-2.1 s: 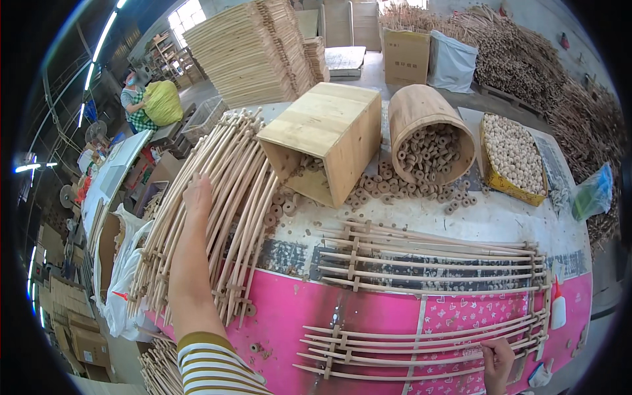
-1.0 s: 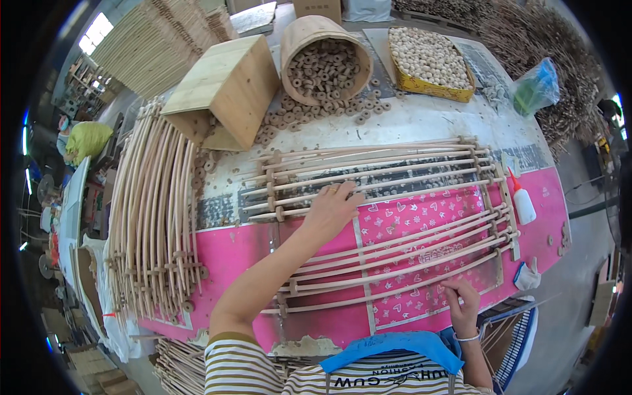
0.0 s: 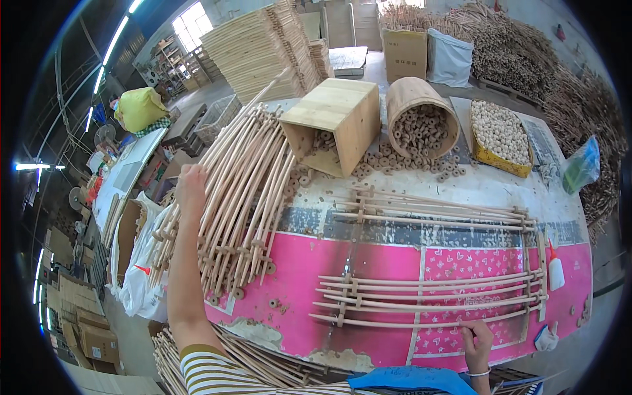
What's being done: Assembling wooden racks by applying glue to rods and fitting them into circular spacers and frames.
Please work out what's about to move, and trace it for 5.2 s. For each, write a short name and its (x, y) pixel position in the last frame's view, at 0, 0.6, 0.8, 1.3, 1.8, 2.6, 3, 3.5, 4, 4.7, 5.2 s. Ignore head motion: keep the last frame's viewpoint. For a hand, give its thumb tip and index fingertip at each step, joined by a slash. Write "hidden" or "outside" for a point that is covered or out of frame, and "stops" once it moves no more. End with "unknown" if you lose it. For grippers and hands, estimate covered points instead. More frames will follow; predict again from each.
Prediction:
bunch of wooden rods with spacers: (205, 163) (212, 178) hidden hidden hidden hidden hidden hidden hidden hidden hidden
bunch of wooden rods with spacers: (434, 285) (434, 285) (434, 285) (434, 285) (434, 285) (434, 285) (454, 286) (452, 287) (426, 264) (200, 176) (209, 177)
left hand: (204, 170)/(203, 173) (222, 181)/(219, 177) (223, 185)/(219, 172) (354, 357)/(364, 359) outside (451, 320)/(462, 307) (423, 300)/(430, 282) (424, 300)/(421, 290) (427, 281)/(424, 270) (209, 172)/(201, 174) (215, 177)/(212, 175)
right hand: (465, 329)/(464, 325) (463, 325)/(462, 321) (463, 322)/(462, 318) (481, 333)/(479, 328) (490, 336)/(491, 332) (486, 337)/(487, 332) (485, 338)/(486, 333) (484, 338)/(487, 333) (490, 337)/(490, 333) (493, 337)/(491, 335) (496, 342)/(494, 342)

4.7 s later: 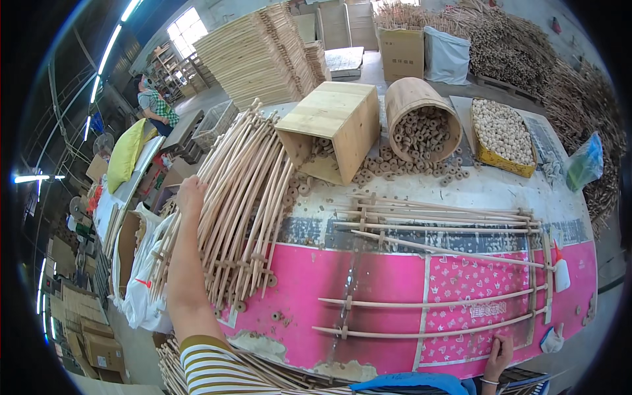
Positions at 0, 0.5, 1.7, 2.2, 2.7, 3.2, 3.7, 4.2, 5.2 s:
pair of wooden rods with spacers: (444, 278) (444, 278) (447, 263) (419, 259) (194, 171) hidden hidden hidden hidden
single wooden rod with spacer: (434, 334) (434, 334) (434, 334) (434, 334) (434, 334) (434, 334) (434, 334) (424, 330) (236, 208)
left hand: (204, 183)/(197, 186) (211, 188)/(208, 186) (434, 275)/(442, 268) (418, 277)/(432, 270) (198, 184)/(197, 174) (250, 203)/(247, 199) (252, 207)/(248, 195) (408, 340)/(424, 323) (234, 213)/(233, 204)

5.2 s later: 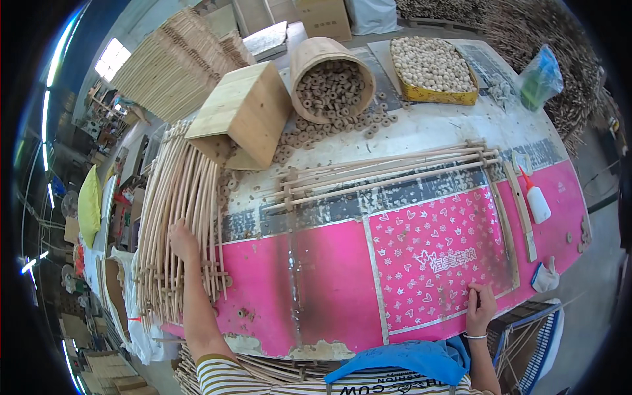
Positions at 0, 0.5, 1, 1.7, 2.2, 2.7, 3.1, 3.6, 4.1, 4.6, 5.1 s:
bunch of wooden rods with spacers: (380, 165) (380, 165) (384, 164) (317, 138) (170, 204) hidden hidden hidden hidden hidden hidden
pair of wooden rods with spacers: (383, 179) (383, 179) (383, 179) (383, 179) (383, 179) (383, 179) (383, 179) (387, 179) (356, 177) (163, 177) hidden
left hand: (184, 228)/(181, 219) (354, 193)/(355, 174) (366, 188)/(370, 169) (306, 151)/(312, 140) (168, 211)/(167, 209) (189, 215)/(189, 213) (235, 203)/(229, 192) (355, 190)/(369, 170) (329, 191)/(353, 165) (163, 200)/(153, 180) (177, 208)/(170, 195)
right hand: (475, 291)/(474, 287) (471, 293)/(470, 291) (467, 295)/(467, 292) (473, 294)/(472, 291) (474, 291)/(472, 289) (476, 292)/(474, 291) (473, 292)/(472, 290) (471, 292)/(470, 289) (471, 289)/(470, 287) (476, 290)/(474, 288) (537, 272)/(545, 259)

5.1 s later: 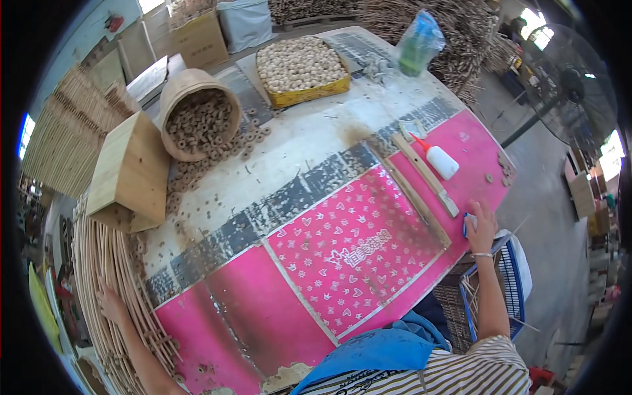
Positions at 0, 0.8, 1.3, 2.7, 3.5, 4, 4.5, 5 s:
white work glove with blue cuff: (472, 226) (384, 188) (413, 228) (258, 351) (289, 341) (430, 227) stops
white glue bottle with red nozzle: (441, 161) (441, 161) (441, 161) (441, 161) (441, 161) (441, 161) (431, 159) (441, 99)
left hand: (109, 286)/(98, 274) (294, 340)/(292, 328) (251, 354)/(240, 344) (234, 380)/(222, 373) (221, 373)/(210, 364) (304, 318)/(300, 307) (354, 284)/(357, 272) (361, 288)/(365, 271)
right hand: (468, 221)/(472, 207) (391, 188)/(387, 181) (420, 228)/(415, 216) (266, 346)/(259, 343) (292, 333)/(283, 329) (437, 226)/(437, 209) (427, 168)/(430, 150) (432, 100)/(446, 94)

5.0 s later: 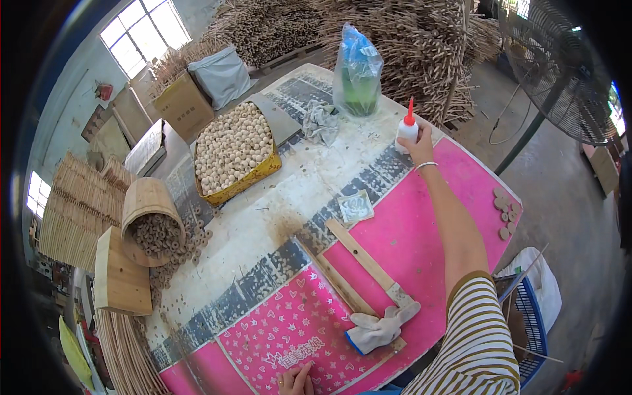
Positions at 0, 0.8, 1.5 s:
small clear plastic packet: (355, 206) (371, 162) (387, 158)
right hand: (397, 137)/(414, 122) (371, 180)/(375, 147) (310, 130)/(304, 119)

